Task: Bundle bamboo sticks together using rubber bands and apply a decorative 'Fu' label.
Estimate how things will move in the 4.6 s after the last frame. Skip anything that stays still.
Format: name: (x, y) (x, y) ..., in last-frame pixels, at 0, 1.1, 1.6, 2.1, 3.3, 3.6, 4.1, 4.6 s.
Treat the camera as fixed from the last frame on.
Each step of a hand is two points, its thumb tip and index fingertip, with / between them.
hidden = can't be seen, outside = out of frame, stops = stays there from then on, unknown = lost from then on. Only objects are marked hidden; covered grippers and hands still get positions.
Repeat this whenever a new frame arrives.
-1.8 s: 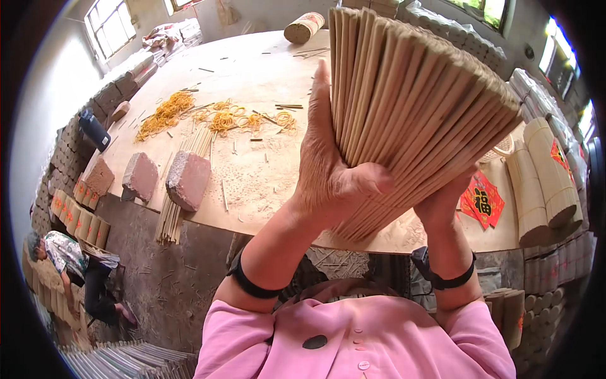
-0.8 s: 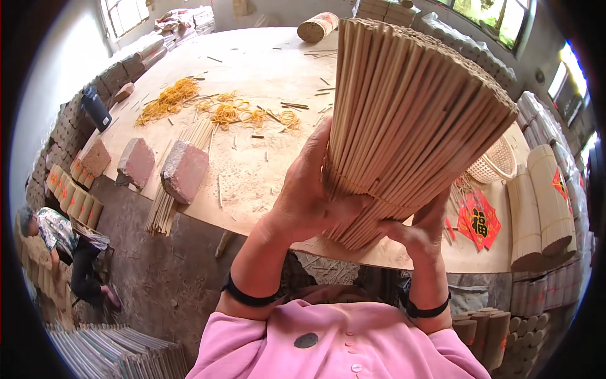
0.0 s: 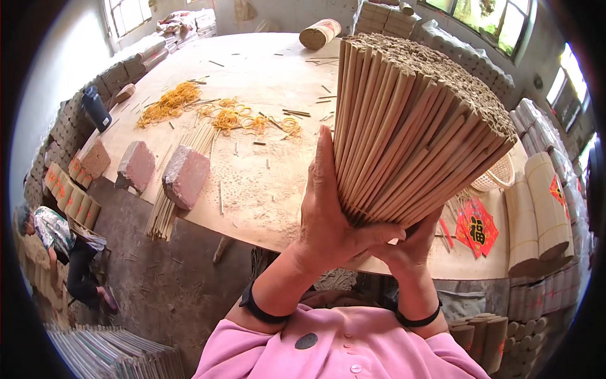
large bundle of bamboo sticks: (402, 142) (423, 131) (407, 154) (406, 159) (417, 155) (420, 134) (410, 164) (425, 170)
left hand: (389, 226)/(319, 133) (400, 246)/(360, 90) (373, 211)/(338, 60) (367, 252)/(349, 113) (389, 237)/(323, 145) (362, 223)/(328, 107) (372, 250)/(363, 94) (362, 219)/(367, 88)
right hand: (374, 245)/(436, 175) (447, 212)/(448, 115) (419, 242)/(473, 135) (420, 240)/(424, 140) (381, 226)/(456, 181) (402, 240)/(439, 153) (427, 238)/(449, 152) (450, 207)/(448, 169)

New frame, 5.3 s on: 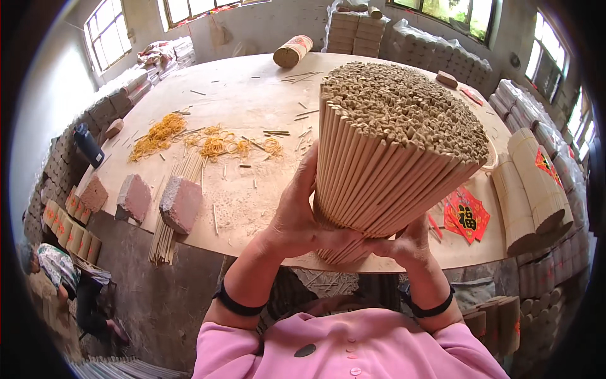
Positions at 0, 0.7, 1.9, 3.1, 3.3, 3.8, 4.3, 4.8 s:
large bundle of bamboo sticks: (383, 166) (381, 155) (396, 149) (368, 160) (364, 150) (353, 159) stops
red ribbon: (435, 226) (435, 226) (435, 226) (435, 226) (435, 226) (435, 226) (435, 226) (416, 164)
left hand: (357, 237)/(324, 145) (359, 209)/(299, 137) (399, 226)/(302, 151) (344, 230)/(307, 111) (342, 222)/(321, 99) (332, 261)/(314, 148) (261, 245)/(225, 216) (217, 175)/(215, 137)
right hand: (365, 250)/(389, 180) (359, 234)/(414, 171) (461, 168)/(434, 132) (433, 197)/(399, 117) (422, 194)/(408, 137) (378, 228)/(370, 180) (411, 218)/(425, 195) (412, 207)/(415, 201)

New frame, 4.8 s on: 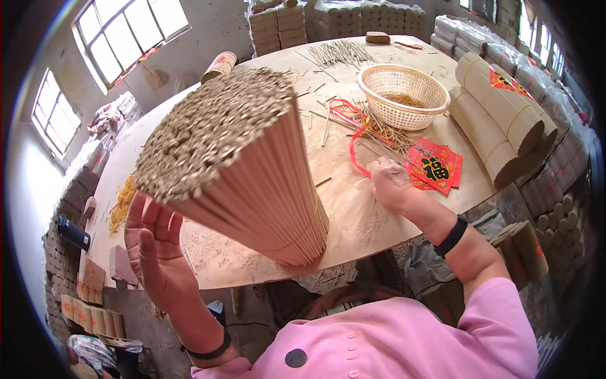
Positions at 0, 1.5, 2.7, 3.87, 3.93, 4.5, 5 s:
red ribbon: (356, 137) (374, 323) (314, 261) (306, 228) (304, 231) (349, 309) (383, 257)
left hand: (144, 236)/(141, 201) (334, 343)/(334, 337) (313, 256)/(282, 241) (270, 248)/(259, 243) (263, 252)/(254, 252) (327, 321)/(339, 293) (331, 317)/(335, 293)
right hand: (371, 180)/(374, 172) (404, 320)/(396, 317) (303, 341)/(310, 332) (322, 218)/(329, 215) (314, 210)/(321, 208) (338, 292)/(333, 281) (312, 300)/(312, 293)

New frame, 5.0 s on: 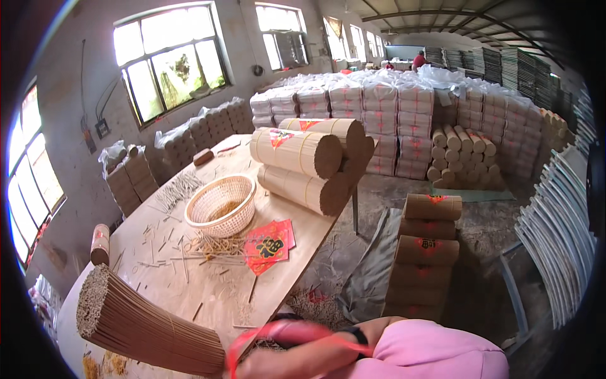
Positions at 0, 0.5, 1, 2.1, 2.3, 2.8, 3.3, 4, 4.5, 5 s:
red ribbon: (289, 330) hidden (150, 287) stops
yellow rubber band: hidden hidden hidden hidden (225, 375) outside outside outside outside outside
right hand: outside (254, 338)/(235, 326) (235, 242)/(234, 243) (218, 301)/(226, 306) (232, 369)/(236, 369) outside outside outside outside outside

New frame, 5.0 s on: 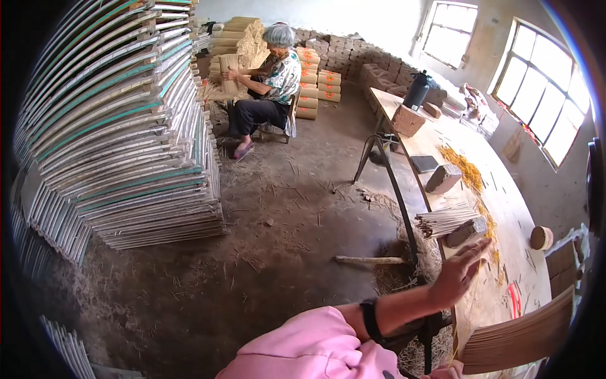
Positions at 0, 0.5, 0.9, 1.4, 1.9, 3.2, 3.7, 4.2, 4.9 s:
large bundle of bamboo sticks: (519, 339) (519, 339) (519, 339) (519, 339) (519, 339) (509, 344) (509, 340) (520, 324) (524, 339)
yellow rubber band: (455, 343) (493, 347) hidden hidden hidden hidden hidden hidden hidden
left hand: (479, 268)/(490, 245) (479, 358)/(499, 350) unknown
right hand: (425, 377)/(431, 377) (488, 376)/(508, 355) unknown

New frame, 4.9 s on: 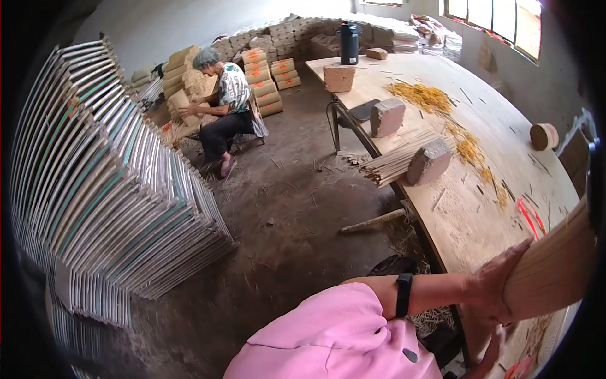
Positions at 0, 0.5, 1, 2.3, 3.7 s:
large bundle of bamboo sticks: (549, 270) (552, 276) (553, 256) (540, 257) (540, 257)
single bamboo stick: hidden hidden hidden (562, 291) (540, 322)
left hand: (501, 317)/(524, 233) (503, 341)/(523, 240) (532, 288)/(552, 203) (498, 268)/(500, 211) (477, 234)/(479, 208)

